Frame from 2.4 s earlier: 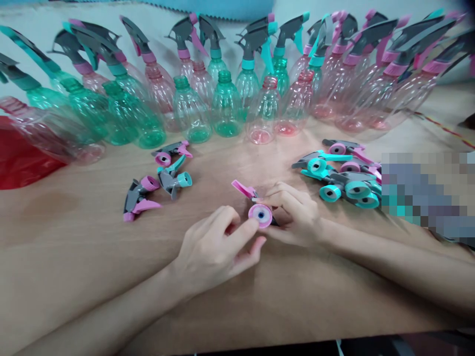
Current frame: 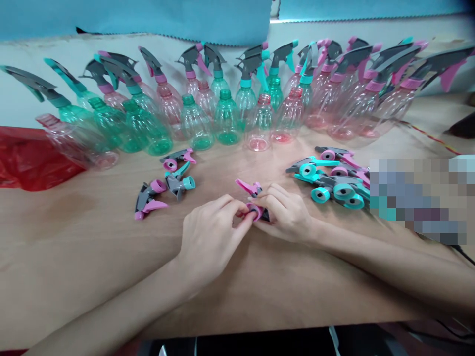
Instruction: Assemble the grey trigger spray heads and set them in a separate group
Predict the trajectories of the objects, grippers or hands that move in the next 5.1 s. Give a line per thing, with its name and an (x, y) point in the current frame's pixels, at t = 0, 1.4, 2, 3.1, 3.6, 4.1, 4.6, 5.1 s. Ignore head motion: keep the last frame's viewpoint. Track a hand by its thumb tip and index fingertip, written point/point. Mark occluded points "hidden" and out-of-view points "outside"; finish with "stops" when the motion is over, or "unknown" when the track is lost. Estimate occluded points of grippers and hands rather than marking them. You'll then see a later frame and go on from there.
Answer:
grey spray head with pink trigger: (255, 204) hidden (321, 167) stops
grey spray head with teal trigger: (177, 183) (172, 187) (202, 193) (201, 197) (201, 198) (193, 200) stops
small white gasket ring: (190, 183) hidden (206, 203) hidden hidden (200, 207) stops
left hand: (249, 214)/(244, 217) (179, 196)/(176, 177) (208, 209)/(210, 193) (204, 212)/(210, 200) (208, 215)/(210, 201) (205, 210)/(206, 196) stops
right hand: (254, 214)/(252, 209) (292, 198)/(293, 173) (218, 196)/(216, 192) (205, 211)/(216, 204) (211, 213)/(210, 200) (214, 212)/(212, 220) (215, 212)/(209, 220) (214, 206)/(206, 213)

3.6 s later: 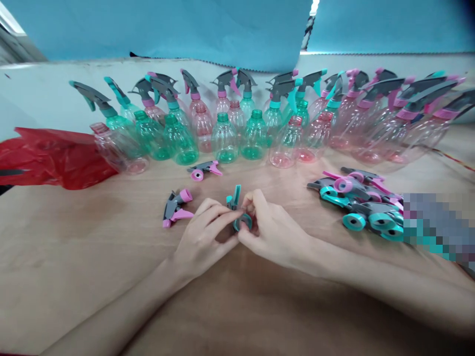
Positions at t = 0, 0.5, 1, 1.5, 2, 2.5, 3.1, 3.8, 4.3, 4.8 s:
grey spray head with teal trigger: (239, 211) (228, 211) (228, 212) (230, 211) (229, 211) (229, 212) (230, 212) (234, 214) stops
left hand: (242, 228)/(246, 214) (236, 222)/(238, 208) (240, 225)/(239, 212) (238, 223)/(239, 210) (239, 223)/(238, 208) (237, 224)/(237, 211) (240, 226)/(239, 211) (241, 227)/(241, 216) (241, 227)/(241, 217) (240, 226)/(244, 221)
right hand: (244, 226)/(245, 213) (249, 226)/(244, 233) (249, 226)/(241, 233) (248, 220)/(237, 225) (249, 216)/(241, 225) (249, 217)/(238, 223) (250, 220)/(238, 220) (248, 217)/(244, 222) (249, 219)/(240, 222) (243, 222)/(244, 225)

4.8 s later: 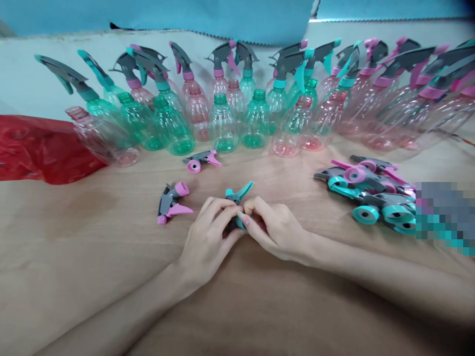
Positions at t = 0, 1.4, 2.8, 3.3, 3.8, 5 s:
grey spray head with teal trigger: (238, 210) (237, 203) (249, 215) stops
small white gasket ring: hidden (251, 206) (253, 226) (252, 227) (252, 229) (250, 230)
left hand: (242, 223)/(246, 217) (243, 221)/(243, 203) (258, 238)/(258, 218) (253, 235)/(253, 222) (253, 236)/(252, 224) (254, 240)/(255, 222)
right hand: (245, 219)/(246, 222) (252, 208)/(260, 219) (258, 209)/(266, 208) (273, 231)/(267, 231) (265, 236)/(261, 229) (262, 233)/(262, 234)

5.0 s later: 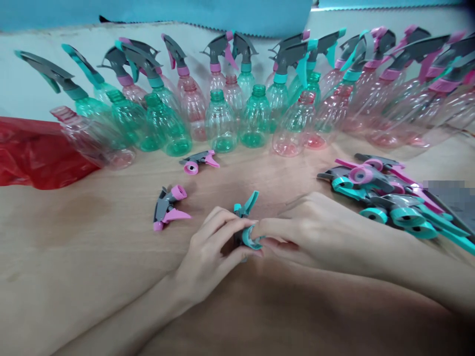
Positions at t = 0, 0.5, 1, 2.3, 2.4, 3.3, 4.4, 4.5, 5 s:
grey spray head with teal trigger: (247, 224) (244, 222) (251, 224) (251, 225) (251, 224) (244, 230) (330, 185) (332, 184) (328, 185)
grey spray head with pink trigger: (167, 207) (167, 207) (167, 207) (167, 207) (167, 207) (167, 207) (167, 208) (171, 207) (314, 242)
small white gasket ring: (251, 237) (250, 237) (250, 237) (250, 234) (250, 232) (238, 241) hidden hidden hidden
left hand: (256, 248)/(256, 229) (252, 242)/(252, 224) (256, 249)/(261, 225) (253, 248)/(247, 219) (252, 247)/(239, 218) (240, 243)/(235, 227) (181, 200)/(174, 190) (187, 199)/(181, 195) (305, 241)/(297, 222)
right hand: (265, 242)/(264, 242) (257, 236)/(254, 239) (264, 238)/(258, 240) (270, 245)/(238, 217) (264, 243)/(236, 215) (250, 244)/(236, 233) (335, 191)/(339, 185) (348, 199)/(353, 190) (319, 252)/(299, 218)

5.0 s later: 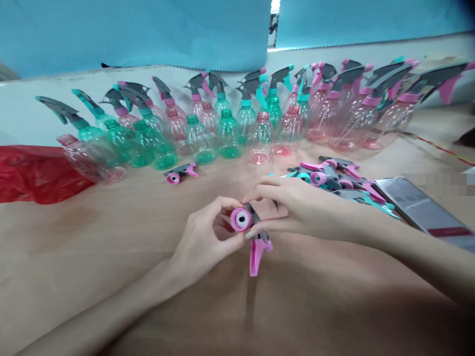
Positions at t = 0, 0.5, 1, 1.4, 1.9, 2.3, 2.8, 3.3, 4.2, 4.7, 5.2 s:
grey spray head with pink trigger: (252, 229) (259, 239) (251, 234) (252, 235) (252, 237) (252, 232) (253, 231) (253, 231) (252, 232) (253, 238) (248, 233)
small white gasket ring: (241, 220) (245, 232) hidden hidden hidden hidden hidden hidden hidden hidden (239, 222)
left hand: (252, 232)/(245, 216) (248, 238)/(248, 227) (242, 230)/(241, 218) (241, 232)/(241, 218) (244, 232)/(242, 221) (242, 228)/(245, 218) (244, 224)/(247, 215) (240, 224)/(232, 226) (234, 225)/(233, 231) (233, 229)/(231, 236) (237, 224)/(242, 225)
right hand: (251, 236)/(246, 212) (247, 248)/(245, 228) (240, 239)/(237, 222) (240, 238)/(234, 225) (239, 239)/(234, 223) (241, 233)/(237, 219) (242, 230)/(239, 216) (241, 230)/(240, 216) (243, 232)/(238, 218) (243, 236)/(237, 223) (242, 236)/(240, 218)

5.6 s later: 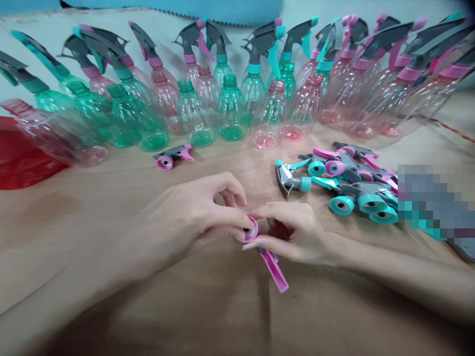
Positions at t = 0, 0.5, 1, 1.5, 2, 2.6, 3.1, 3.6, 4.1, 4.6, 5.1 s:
grey spray head with pink trigger: (259, 240) (259, 235) (259, 245) (258, 237) (258, 233) (259, 234) (250, 243) (243, 254) (240, 235) (245, 234) (247, 240)
small white gasket ring: (249, 230) (246, 234) (244, 237) (243, 231) (243, 230) (242, 228) (248, 208) (230, 186) (228, 186) (242, 216) (243, 222)
left hand: (245, 219)/(241, 217) (242, 226)/(248, 228) (244, 223)/(234, 218) (237, 223)/(244, 233) (242, 227)/(244, 226) (242, 215)/(235, 226) (238, 215)/(252, 214) (223, 191)/(229, 176) (215, 192)/(224, 187) (232, 232)/(247, 227) (238, 260)/(244, 234)
right hand: (250, 249)/(244, 222) (249, 242)/(245, 217) (246, 258)/(245, 234) (247, 246)/(241, 223) (247, 239)/(243, 217) (246, 240)/(242, 220) (251, 217)/(239, 196) (235, 276)/(224, 234) (229, 241)/(232, 219) (239, 235)/(239, 217) (240, 243)/(240, 218)

